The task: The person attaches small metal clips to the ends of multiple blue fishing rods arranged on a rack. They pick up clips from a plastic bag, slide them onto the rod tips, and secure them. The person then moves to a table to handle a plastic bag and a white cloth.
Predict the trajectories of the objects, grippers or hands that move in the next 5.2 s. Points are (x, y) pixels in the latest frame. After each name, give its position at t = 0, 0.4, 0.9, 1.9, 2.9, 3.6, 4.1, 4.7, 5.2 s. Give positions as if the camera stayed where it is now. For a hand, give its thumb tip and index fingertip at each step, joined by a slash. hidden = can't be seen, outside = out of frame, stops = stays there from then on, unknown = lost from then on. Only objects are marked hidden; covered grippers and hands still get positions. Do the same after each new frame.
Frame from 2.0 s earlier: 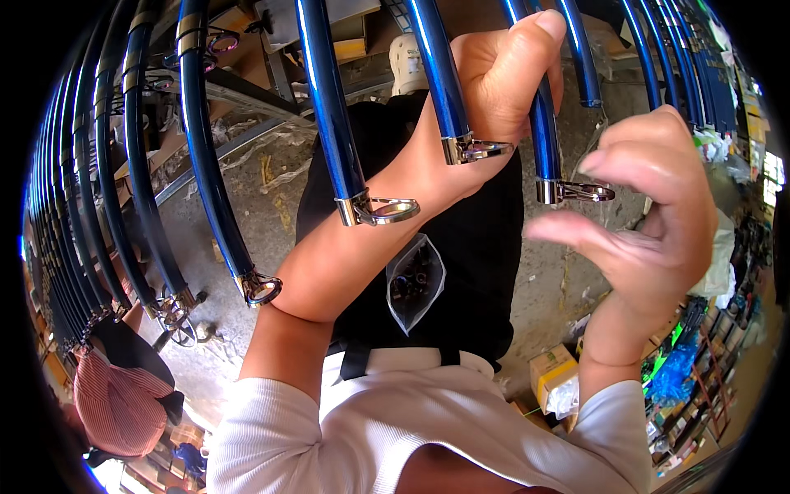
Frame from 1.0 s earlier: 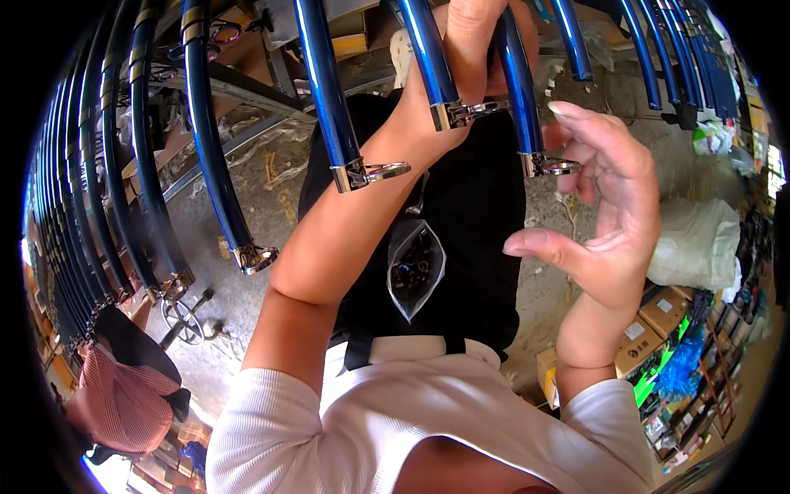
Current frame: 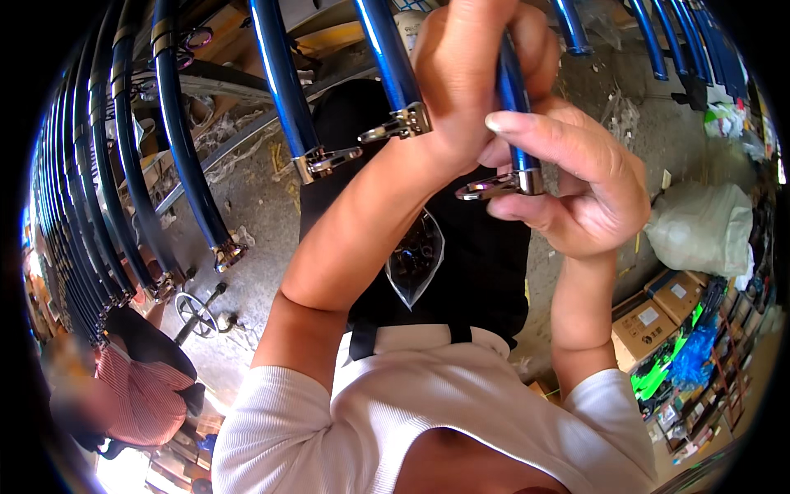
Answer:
blue fishing rod: (512, 80) (502, 71) (446, 41) stops
blue fishing rod: (570, 25) (570, 25) (570, 25) (570, 25) (566, 39) (534, 9) stops
metal ring guide clip: (504, 185) (500, 166) (507, 150) stops
metal ring guide clip: hidden hidden hidden (632, 141) (596, 122) (571, 77) stops
metal ring guide clip: hidden hidden hidden hidden hidden hidden hidden (568, 152) (665, 141)
handful of metal ring guide clips: hidden hidden hidden (513, 13) hidden (533, 107) hidden hidden hidden
left hand: outside/(490, 68) (468, 45)/(529, 114) (483, 85)/(519, 132) outside/(532, 9) outside/(556, 20) (542, 54)/(561, 90) (621, 142)/(586, 127) (571, 102)/(575, 118) outside/(611, 30)
right hand: (481, 239)/(513, 111) (519, 172)/(536, 160) (477, 212)/(482, 184) (627, 146)/(666, 136) (581, 126)/(642, 76) (548, 153)/(578, 122) (573, 161)/(590, 144) (560, 158)/(579, 135) (653, 156)/(678, 120)

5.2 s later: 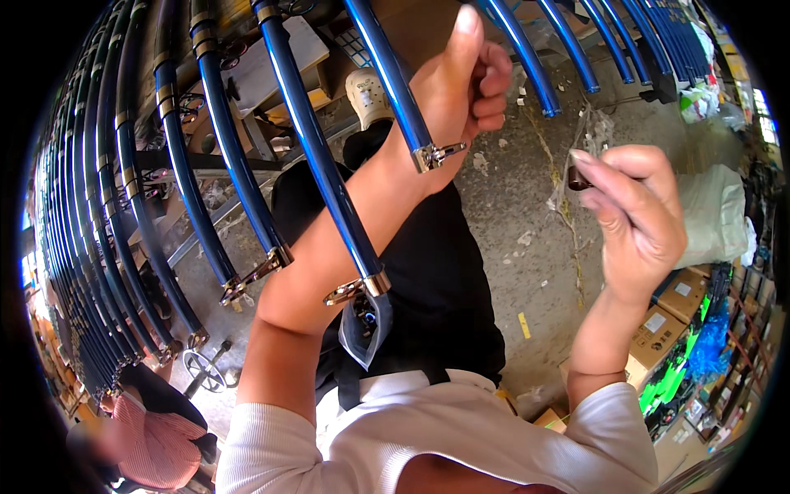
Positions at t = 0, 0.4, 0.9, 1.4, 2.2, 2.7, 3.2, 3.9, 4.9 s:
blue fishing rod: (525, 56) (520, 80) (517, 93) (499, 76) (509, 96) (466, 74) stops
blue fishing rod: (570, 43) (570, 43) (570, 43) (570, 43) (570, 43) (570, 43) (570, 43) (568, 62) (562, 52)
metal ring guide clip: (578, 178) (555, 153) (547, 153) (530, 120) (530, 146) (529, 141) (502, 73) stops
metal ring guide clip: hidden hidden hidden hidden hidden hidden (569, 142) (585, 128) (568, 92)
left hand: (463, 17)/(510, 67) (497, 5)/(505, 60) (491, 13)/(506, 72) outside/(492, 56) (481, 3)/(498, 80) (443, 36)/(501, 75) (518, 59)/(543, 100) outside/(550, 44) outside/(545, 46)
right hand: (569, 196)/(588, 150) (553, 175)/(587, 144) (547, 175)/(582, 132) (517, 137)/(567, 92) (563, 115)/(532, 188) (551, 143)/(525, 162) (578, 142)/(587, 128) (592, 136)/(619, 112) (591, 107)/(635, 68)

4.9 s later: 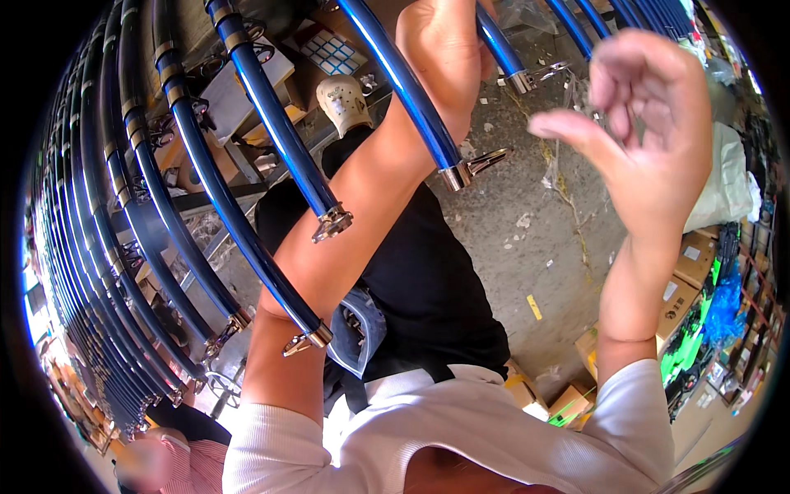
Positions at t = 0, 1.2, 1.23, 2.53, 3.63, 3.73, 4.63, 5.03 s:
blue fishing rod: (497, 43) (496, 55) (496, 55) hidden outside stops
metal ring guide clip: (533, 78) (535, 95) (538, 94) hidden (535, 95) stops
clear plastic bag of clips: (354, 331) (354, 331) (354, 331) hidden (359, 300) hidden hidden hidden
left hand: outside/(492, 33) outside/(488, 44) outside/(484, 46) (310, 482)/(358, 432) (372, 332)/(342, 307) (382, 321)/(366, 304) (400, 262)/(398, 254) (475, 233)/(471, 227)
right hand: (548, 101)/(596, 44) (593, 87)/(499, 167) (611, 97)/(502, 174) (363, 333)/(357, 311) (365, 300)/(362, 280) (372, 309)/(371, 291) (396, 276)/(400, 289) (481, 244)/(487, 250)

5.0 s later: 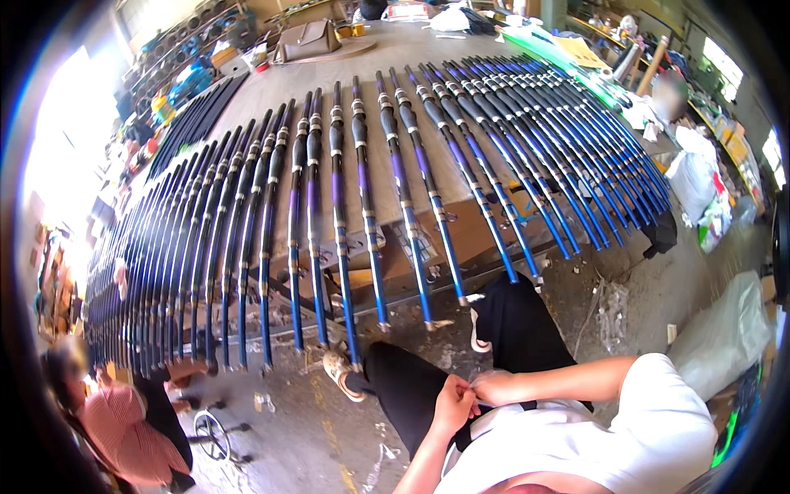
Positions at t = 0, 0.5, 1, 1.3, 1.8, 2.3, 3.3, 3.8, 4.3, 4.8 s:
blue fishing rod: (463, 167) (463, 167) (463, 167) (463, 167) (463, 167) (463, 167) (513, 261) (512, 262) (502, 246) (502, 246)
metal ring guide clip: hidden hidden hidden hidden (549, 346) (533, 295) (524, 289) (521, 282) stops
handful of metal ring guide clips: hidden hidden hidden hidden (498, 358) (494, 278) hidden hidden (513, 300) (526, 302)
clear plastic bag of clips: hidden (503, 381) (524, 385) (533, 385) (547, 386) stops
left hand: (468, 390)/(467, 386) (492, 399)/(487, 397) (490, 403)/(498, 401) (504, 375)/(535, 364) (488, 327)/(499, 329) (479, 238)/(496, 276) (503, 225)/(503, 262) (492, 224)/(502, 265) (497, 276)/(509, 282) (516, 284)/(522, 279)
right hand: (471, 399)/(475, 406) (494, 408)/(491, 412) (515, 415)/(510, 413) (514, 403)/(513, 403) (550, 347)/(549, 337) (544, 302)/(553, 289) (523, 301)/(529, 274) (519, 301)/(530, 267) (522, 324)/(524, 306) (541, 323)/(537, 311)

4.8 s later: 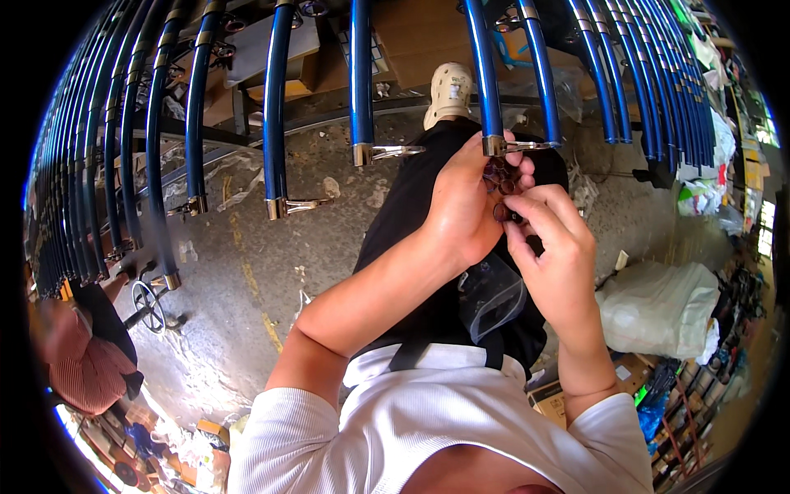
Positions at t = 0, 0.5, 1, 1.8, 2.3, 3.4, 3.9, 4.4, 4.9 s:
blue fishing rod: (543, 72) (543, 72) (554, 109) (550, 123) (519, 84) stops
blue fishing rod: (599, 72) (599, 72) (599, 72) (599, 72) (599, 72) (599, 72) (599, 72) (591, 115) (595, 152)
metal ring guide clip: (510, 214) (583, 194) (570, 175) (567, 159) (553, 147) stops
metal ring guide clip: hidden hidden hidden hidden hidden hidden (588, 208) (606, 188) (627, 195)
handful of metal ring guide clips: (500, 177) (509, 106) hidden hidden (508, 119) hidden hidden hidden hidden
left hand: (493, 141)/(505, 137) (496, 26)/(513, 111) (562, 46)/(539, 104) (560, 54)/(540, 119) (486, 54)/(517, 120) (553, 159)/(568, 173) (544, 86)/(560, 143) (591, 48)/(587, 108) (602, 83)/(579, 136)
right hand: (514, 220)/(516, 202) (571, 202)/(597, 195) (563, 182)/(601, 171) (543, 181)/(606, 153) (545, 229)/(582, 202) (554, 211)/(560, 201) (590, 220)/(606, 206) (612, 199)/(636, 188) (627, 209)/(654, 197)

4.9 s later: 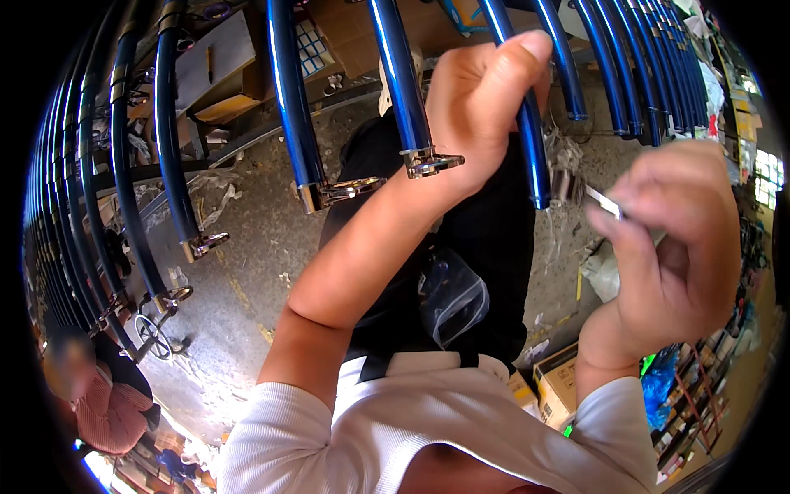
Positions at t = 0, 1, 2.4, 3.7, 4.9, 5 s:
blue fishing rod: (532, 136) (516, 135) (437, 56) stops
blue fishing rod: (564, 59) (564, 59) (564, 59) (557, 134) (519, 67) (519, 67)
metal ring guide clip: (585, 194) (540, 217) (466, 134) stops
metal ring guide clip: hidden hidden hidden (585, 195) (557, 138) (557, 138)
handful of metal ring guide clips: hidden hidden (494, 183) hidden (527, 184) hidden
left hand: (531, 34)/(511, 115) (515, 30)/(504, 119) (489, 118)/(525, 142) (560, 31)/(548, 109) (516, 101)/(568, 131) (531, 112)/(570, 144)
right hand: (586, 212)/(623, 202) (529, 238)/(584, 197) (496, 195)/(502, 177) (588, 206)/(619, 182) (521, 199)/(535, 173) (527, 206)/(542, 181)

